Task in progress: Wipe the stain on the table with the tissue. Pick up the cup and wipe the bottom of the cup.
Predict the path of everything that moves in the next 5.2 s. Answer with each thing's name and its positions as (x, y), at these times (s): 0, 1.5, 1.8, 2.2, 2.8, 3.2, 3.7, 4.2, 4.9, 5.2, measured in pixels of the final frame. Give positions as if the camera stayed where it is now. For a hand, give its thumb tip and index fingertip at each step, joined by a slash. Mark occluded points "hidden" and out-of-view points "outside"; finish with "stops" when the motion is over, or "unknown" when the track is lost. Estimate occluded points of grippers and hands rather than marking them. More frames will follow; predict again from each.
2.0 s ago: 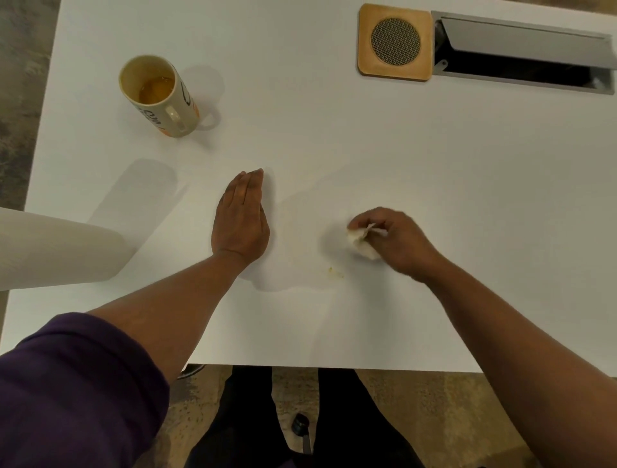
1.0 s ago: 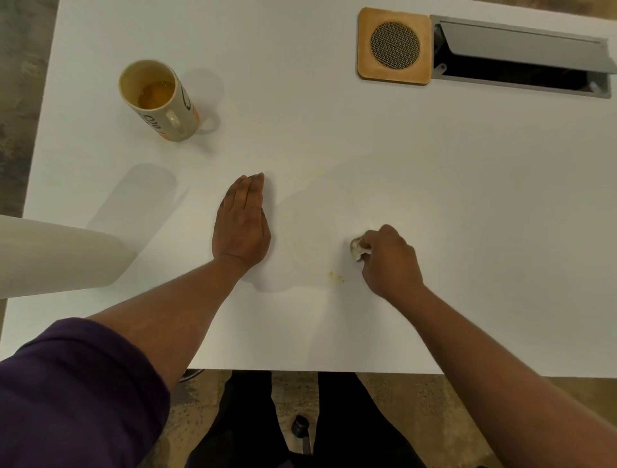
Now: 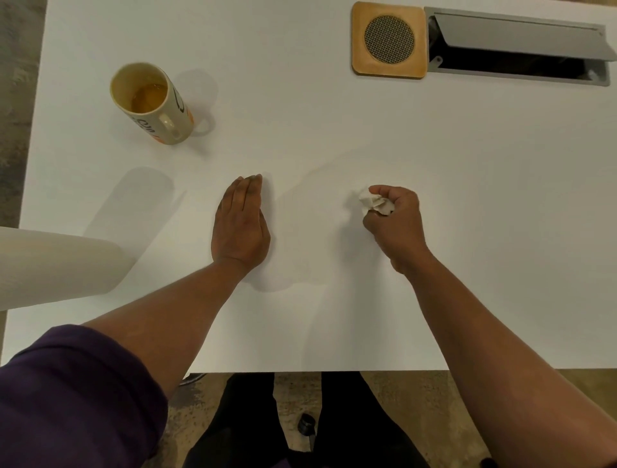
crumpled white tissue: (376, 202) (352, 240) (337, 212) (365, 217) (284, 191) (320, 275) (356, 242) (285, 199) (255, 151) (239, 125)
cream mug with black lettering: (152, 103) (152, 103) (152, 103) (152, 103) (152, 103) (152, 103) (152, 103) (152, 103) (144, 97) (99, 67)
left hand: (250, 209)/(250, 179) (248, 209)/(248, 178) (247, 208)/(248, 177) (249, 210)/(250, 178) (249, 208)/(244, 171) (246, 210)/(242, 170) (246, 212)/(246, 175) (203, 155)/(171, 149) (156, 121)/(173, 121) (108, 101)/(134, 102)
right hand: (370, 217)/(369, 193) (369, 232)/(355, 222) (346, 211)/(332, 212) (369, 220)/(365, 210) (293, 193)/(278, 183) (326, 267)/(307, 258) (360, 252)/(356, 240) (293, 208)/(282, 196) (262, 157)/(252, 149) (247, 133)/(232, 125)

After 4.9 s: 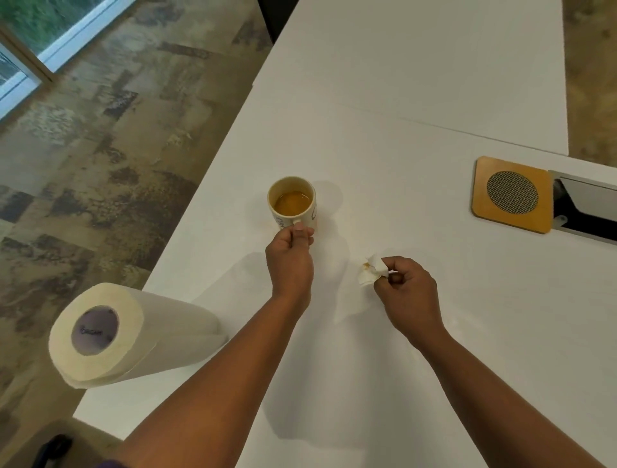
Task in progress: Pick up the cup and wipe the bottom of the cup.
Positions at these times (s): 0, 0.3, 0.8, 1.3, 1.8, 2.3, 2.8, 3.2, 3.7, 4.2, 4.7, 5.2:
crumpled white tissue: (373, 270) (364, 243) (329, 224) (317, 204) (306, 187) (307, 195) (281, 192) (279, 236) (288, 190) (293, 249) (290, 253) (302, 195)
cream mug with black lettering: (292, 204) (277, 184) (245, 181) (237, 180) (227, 179) (224, 179) (223, 180) (223, 181) (228, 182) (230, 181) (230, 185) (228, 179)
left hand: (297, 226)/(311, 229) (278, 213)/(294, 216) (245, 216)/(264, 216) (239, 216)/(257, 214) (229, 214)/(248, 212) (226, 216)/(245, 213) (223, 218)/(243, 214) (226, 217)/(245, 213) (230, 218)/(248, 215) (231, 217)/(249, 215) (228, 221)/(247, 218) (228, 215)/(245, 213)
right hand: (377, 277)/(372, 268) (369, 251)/(360, 243) (337, 218)/(325, 213) (274, 221)/(275, 219) (310, 195)/(305, 175) (306, 200)/(306, 193) (289, 194)/(283, 198) (294, 233)/(279, 233) (295, 190)/(283, 191) (302, 245)/(291, 244) (298, 252)/(288, 248) (302, 195)/(300, 193)

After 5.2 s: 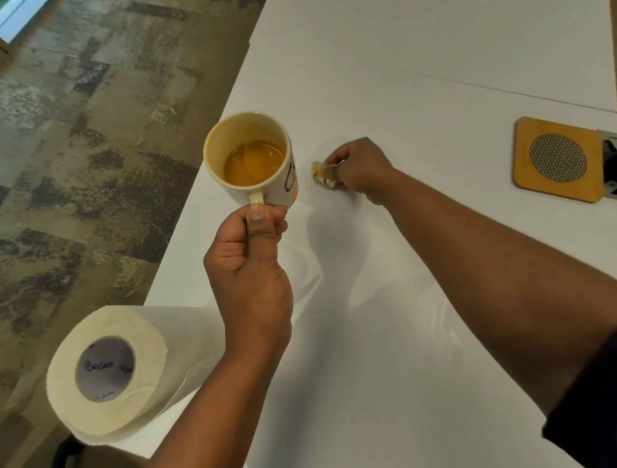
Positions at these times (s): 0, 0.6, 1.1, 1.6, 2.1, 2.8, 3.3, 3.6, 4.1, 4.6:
crumpled white tissue: (324, 174) (324, 200) (318, 216) (313, 200) (318, 172) (324, 175) (328, 177) (330, 178) hidden hidden
cream mug with black lettering: (251, 161) (255, 162) (257, 162) (250, 163) (266, 152) (270, 153) (288, 164) (286, 155) (307, 153) (310, 160)
left hand: (257, 208)/(277, 204) (258, 208)/(280, 204) (258, 208)/(281, 203) (251, 210)/(275, 205) (257, 199)/(282, 201) (263, 200)/(294, 203) (272, 212)/(302, 218) (272, 203)/(299, 205) (292, 196)/(328, 204) (294, 206)/(327, 210)
right hand: (324, 174)/(322, 171) (331, 202)/(324, 200) (318, 217)/(320, 214) (313, 198)/(318, 200) (318, 180)/(319, 166) (287, 226)/(285, 207) (304, 186)/(297, 178) (331, 192)/(330, 174) (287, 228)/(278, 209) (314, 188)/(302, 177)

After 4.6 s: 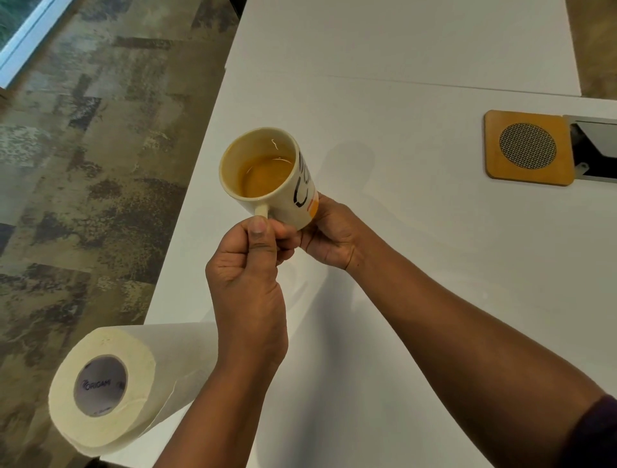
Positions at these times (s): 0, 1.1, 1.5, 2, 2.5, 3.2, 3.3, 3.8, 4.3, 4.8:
crumpled white tissue: hidden hidden hidden (304, 200) (299, 215) (291, 237) (275, 265) (334, 279) (373, 289) (376, 287)
cream mug with black lettering: (269, 178) (245, 165) (258, 175) (248, 166) (258, 166) (251, 174) (254, 173) (259, 178) (280, 198) (284, 199)
left hand: (259, 220)/(290, 221) (239, 208)/(271, 213) (246, 219)/(279, 225) (240, 209)/(270, 212) (247, 209)/(278, 216) (241, 215)/(270, 219) (244, 216)/(273, 219) (260, 215)/(285, 213) (285, 225)/(302, 223) (296, 231)/(308, 223)
right hand: (289, 200)/(278, 190) (268, 232)/(259, 217) (280, 198)/(268, 192) (304, 211)/(298, 194) (275, 220)/(262, 207) (287, 245)/(283, 229) (274, 262)/(269, 247) (340, 284)/(336, 269) (378, 295)/(374, 279) (381, 291)/(378, 276)

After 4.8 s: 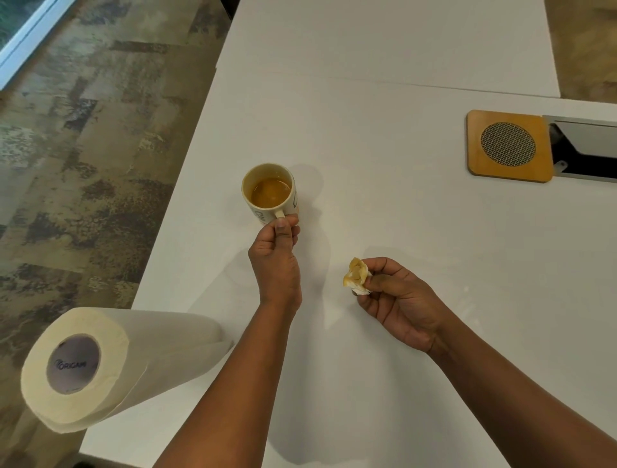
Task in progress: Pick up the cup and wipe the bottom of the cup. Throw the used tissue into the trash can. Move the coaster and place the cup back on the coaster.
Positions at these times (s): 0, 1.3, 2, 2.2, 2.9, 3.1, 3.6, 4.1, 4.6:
crumpled white tissue: (357, 277) outside hidden hidden hidden hidden hidden hidden hidden
square wooden coaster with mesh center: (509, 145) (509, 145) (509, 145) (509, 145) (509, 145) (509, 145) (509, 145) (521, 142) (503, 159)
left hand: (280, 223)/(292, 215) outside outside outside (255, 372)/(259, 353) (324, 312)/(325, 293) (446, 211)/(439, 193) (480, 167)/(464, 145) (464, 190)/(456, 179)
right hand: (361, 282)/(358, 267) (222, 416)/(221, 426) (178, 455)/(175, 446) (178, 454)/(175, 447) (293, 366)/(265, 360) (370, 310)/(352, 290) (500, 226)/(504, 199) (524, 181)/(555, 164) (511, 206)/(523, 192)

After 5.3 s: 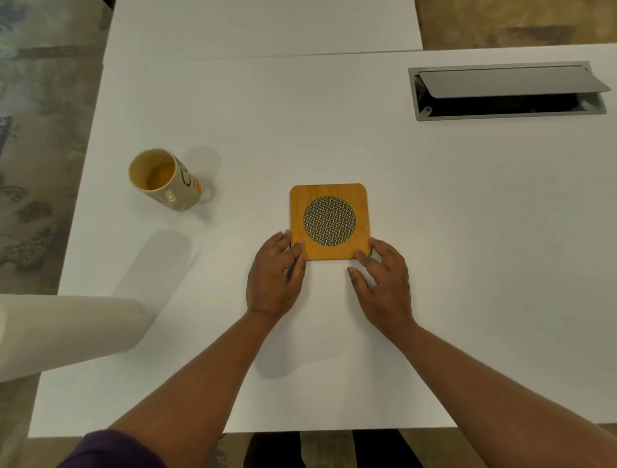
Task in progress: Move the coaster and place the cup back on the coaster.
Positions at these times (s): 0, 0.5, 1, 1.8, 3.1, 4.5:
cream mug with black lettering: (165, 179) (165, 179) (165, 179) (165, 179) (166, 177) (347, 224)
square wooden coaster with mesh center: (330, 221) (330, 236) (338, 237) (340, 236) (341, 241) (341, 241)
left hand: (300, 257)/(298, 244) (300, 281)/(297, 265) (311, 280)/(306, 266) (318, 278)/(310, 262) (124, 192)/(131, 178) (304, 212)/(333, 216)
right hand: (354, 269)/(359, 252) (358, 279)/(360, 273) (360, 274)/(367, 261) (367, 272)/(368, 255) (171, 195)/(165, 201) (357, 253)/(347, 255)

